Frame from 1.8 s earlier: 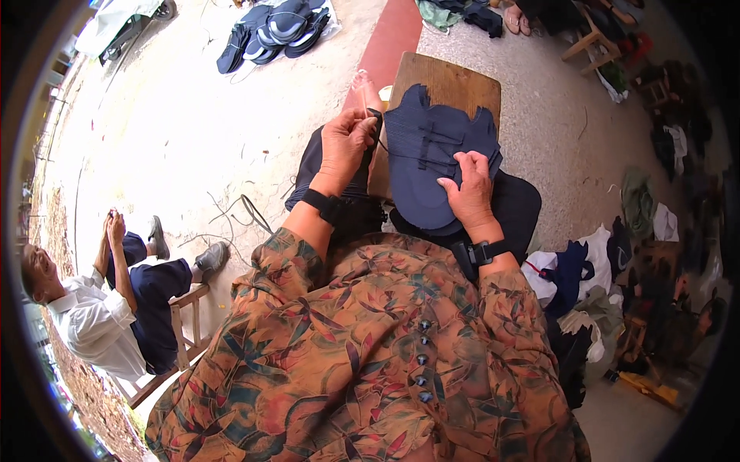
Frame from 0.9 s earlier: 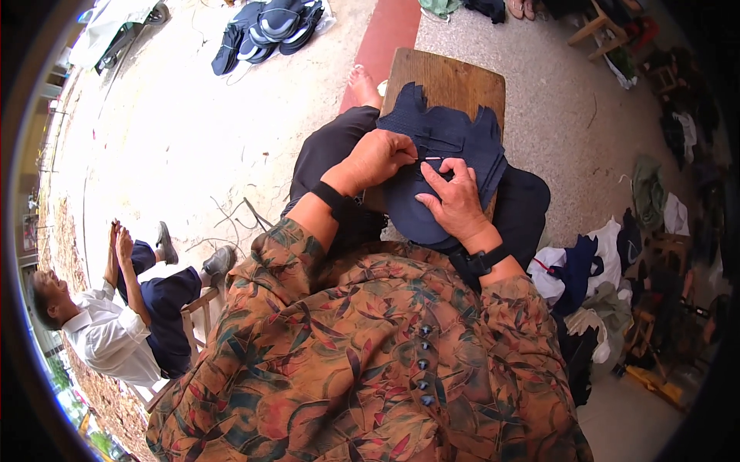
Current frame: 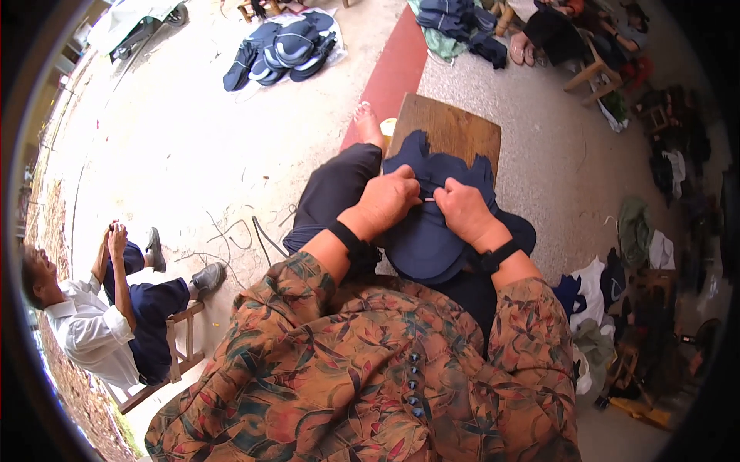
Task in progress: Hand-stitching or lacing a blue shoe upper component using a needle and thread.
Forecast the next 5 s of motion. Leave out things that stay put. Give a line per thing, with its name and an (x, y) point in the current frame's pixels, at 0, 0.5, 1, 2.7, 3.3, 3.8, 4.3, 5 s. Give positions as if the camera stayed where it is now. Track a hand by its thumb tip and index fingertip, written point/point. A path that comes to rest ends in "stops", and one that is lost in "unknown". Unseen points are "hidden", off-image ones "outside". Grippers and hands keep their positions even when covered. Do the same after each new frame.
pink plastic needle: (429, 200) (431, 204) (464, 221) (479, 179) (492, 181) (457, 211) (449, 209) (452, 204)
dark lacing cord: (428, 193) hidden hidden (436, 195) (439, 203) (437, 207) (438, 214) hidden
left hand: (417, 202)/(411, 198) (423, 209)/(417, 199) (427, 217)/(414, 204) (415, 185)/(419, 178) (411, 195)/(420, 185) (414, 203)/(432, 199) (411, 201)/(429, 198) (419, 196)/(435, 195)
right hand: (442, 201)/(444, 202) (435, 204)/(439, 202) (476, 225)/(479, 226) (466, 184)/(458, 186) (481, 188)/(476, 190) (466, 224)/(468, 227) (453, 215)/(458, 223) (453, 209)/(463, 215)

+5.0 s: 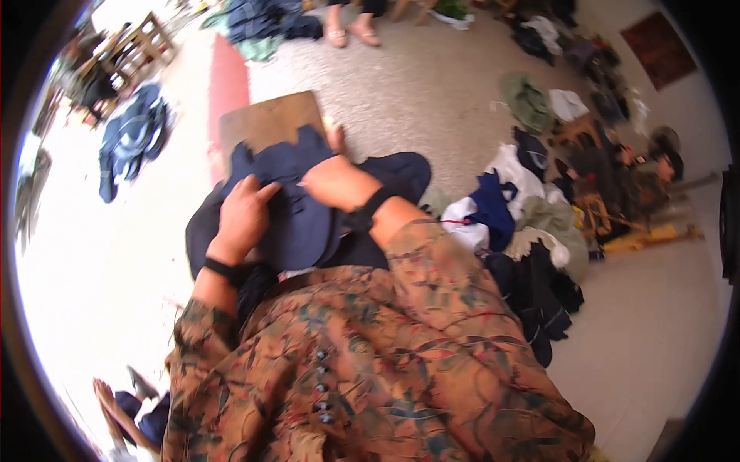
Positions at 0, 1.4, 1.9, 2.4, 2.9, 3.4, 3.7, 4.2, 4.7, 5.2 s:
pink plastic needle: (301, 185) hidden (269, 203) (263, 189) (261, 190) (256, 192) (260, 190) (266, 188) (272, 191) (290, 182)
dark lacing cord: hidden hidden (286, 207) (281, 197) hidden hidden hidden (277, 195) (287, 202) (304, 192)
left hand: (262, 199)/(276, 189) (289, 197)/(283, 193) (254, 211)/(252, 210) (249, 191)/(250, 190) (249, 179)/(251, 186) (252, 192)/(255, 194) (249, 190)/(254, 196) (253, 185)/(257, 186) (268, 179)/(270, 186) (291, 170)/(290, 171)
right hand: (303, 189)/(318, 187) (317, 222)/(303, 184) (320, 221)/(306, 182) (283, 207)/(287, 182) (276, 193)/(276, 193) (265, 205)/(265, 199) (259, 206)/(258, 200) (277, 190)/(278, 187) (249, 294)/(236, 272) (246, 285)/(236, 274)

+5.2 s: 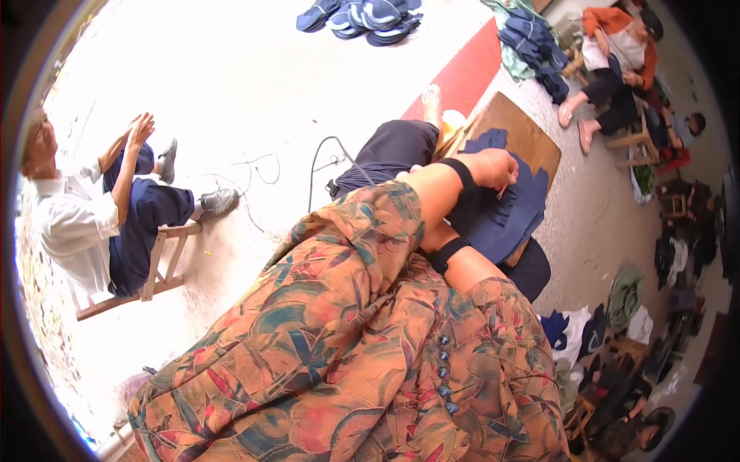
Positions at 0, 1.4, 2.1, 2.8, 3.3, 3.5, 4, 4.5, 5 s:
pink plastic needle: (503, 189) (478, 174) (501, 183) (499, 182) (503, 161) (486, 164) (466, 179) (471, 176) hidden
navy shoe upper with laces: (497, 202) (482, 197) (488, 207) (488, 207) (486, 203) (487, 205) (485, 204) (490, 202) (481, 203)
dark lacing cord: (503, 206) (482, 189) hidden hidden (488, 188) (487, 189) (479, 198) (483, 198) hidden
left hand: (513, 184)/(509, 184) (476, 186)/(478, 183) (500, 189)/(501, 187) (499, 186)/(500, 184) (487, 172)/(497, 164) (467, 173)/(481, 167) (447, 181)/(457, 180) (454, 171)/(466, 173) (461, 180)/(465, 175)
right hand: (390, 209)/(391, 193) (499, 184)/(503, 172) (496, 195)/(496, 190) (496, 200)/(498, 192) (486, 199)/(500, 187) (487, 200)/(502, 186) (482, 201)/(494, 185) (482, 203)/(488, 186) (473, 199)/(481, 181)

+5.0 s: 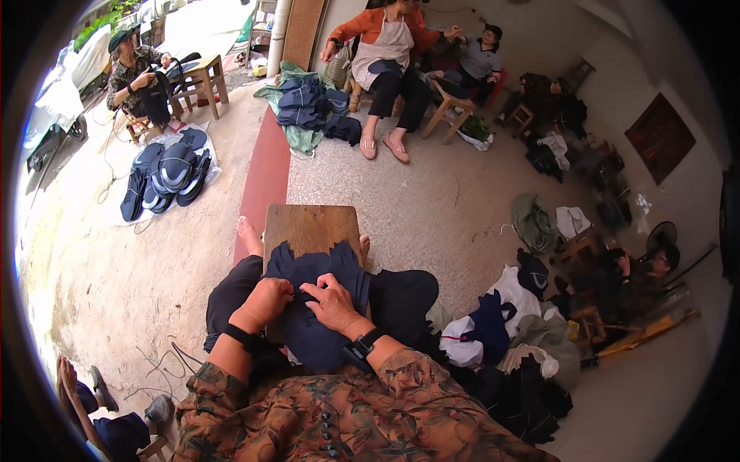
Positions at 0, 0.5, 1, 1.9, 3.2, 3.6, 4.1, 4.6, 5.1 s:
pink plastic needle: hidden hidden hidden hidden (345, 269) (321, 269) (320, 267) (320, 269) (333, 286)
left hand: (289, 298)/(290, 291) (288, 298)/(287, 294) (286, 299)/(285, 294) (284, 297)/(283, 293) (288, 295)/(285, 293) (285, 296)/(282, 295) (301, 303)/(300, 296) (298, 307)/(295, 295) (295, 311)/(284, 288)
right hand: (309, 304)/(304, 287) (311, 287)/(307, 283) (307, 290)/(308, 289) (304, 296)/(308, 295) (355, 279)/(361, 280) (326, 284)/(333, 286) (324, 284)/(329, 284) (325, 282)/(331, 283) (342, 299)/(340, 296)

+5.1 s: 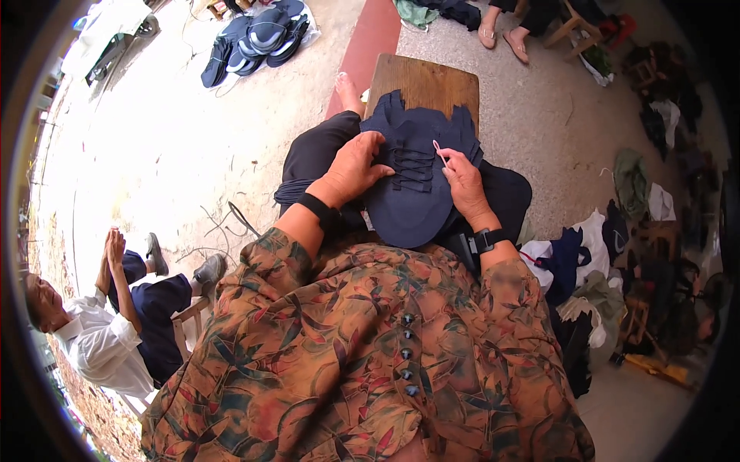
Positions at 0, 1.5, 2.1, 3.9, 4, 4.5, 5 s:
pink plastic needle: (439, 154) (411, 166) (408, 174) (365, 149) (373, 150) (396, 162) (412, 157)
navy shoe upper with laces: (413, 169) (416, 166) (414, 170) (566, 185) (576, 203) (515, 283) hidden
dark lacing cord: (412, 166) (416, 164) (414, 166) (569, 183) (578, 201) hidden hidden
left hand: (390, 171)/(383, 142) (401, 174)/(403, 157) (402, 172)/(398, 157) (353, 129)/(359, 137) (360, 130)/(366, 138) (395, 141)/(395, 151) (403, 146)/(405, 151)
right hand: (445, 170)/(444, 167) (422, 184)/(426, 180) (422, 184)/(426, 182) (573, 203)/(573, 196) (576, 219)/(577, 212) (515, 288)/(519, 286) (518, 224)/(522, 220)

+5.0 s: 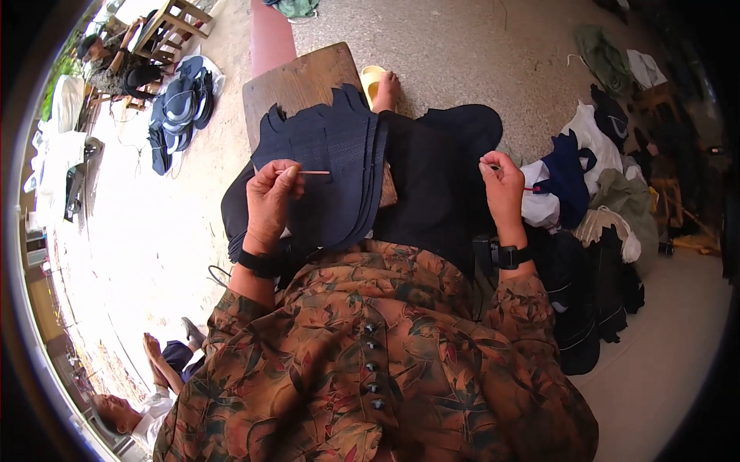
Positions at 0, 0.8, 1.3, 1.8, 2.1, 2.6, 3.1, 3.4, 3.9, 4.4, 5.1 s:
pink plastic needle: (308, 172) (341, 205) (336, 221) (286, 239) (304, 247) (420, 120) hidden hidden hidden hidden hidden
dark lacing cord: hidden (278, 218) (225, 222) (267, 222) (235, 195) (238, 165) (307, 161) (297, 169) (295, 171) (307, 171) (304, 183)
left hand: (292, 168)/(299, 170) (278, 226)/(272, 220) (222, 228)/(222, 228) (254, 241)/(274, 225) (218, 190)/(244, 183) (242, 169)/(251, 162) (305, 172)/(305, 167) (287, 183)/(290, 179) (285, 182)/(287, 180) (296, 183)/(301, 181) (289, 195)/(295, 187)
right hand: (476, 171)/(480, 164) (344, 209)/(343, 214) (327, 215)/(329, 223) (275, 230)/(284, 242) (296, 246)/(308, 256) (419, 114)/(422, 122) (449, 208)/(442, 206) (415, 208)/(412, 206) (413, 211)/(411, 211) (392, 82)/(397, 76) (418, 177)/(417, 176)

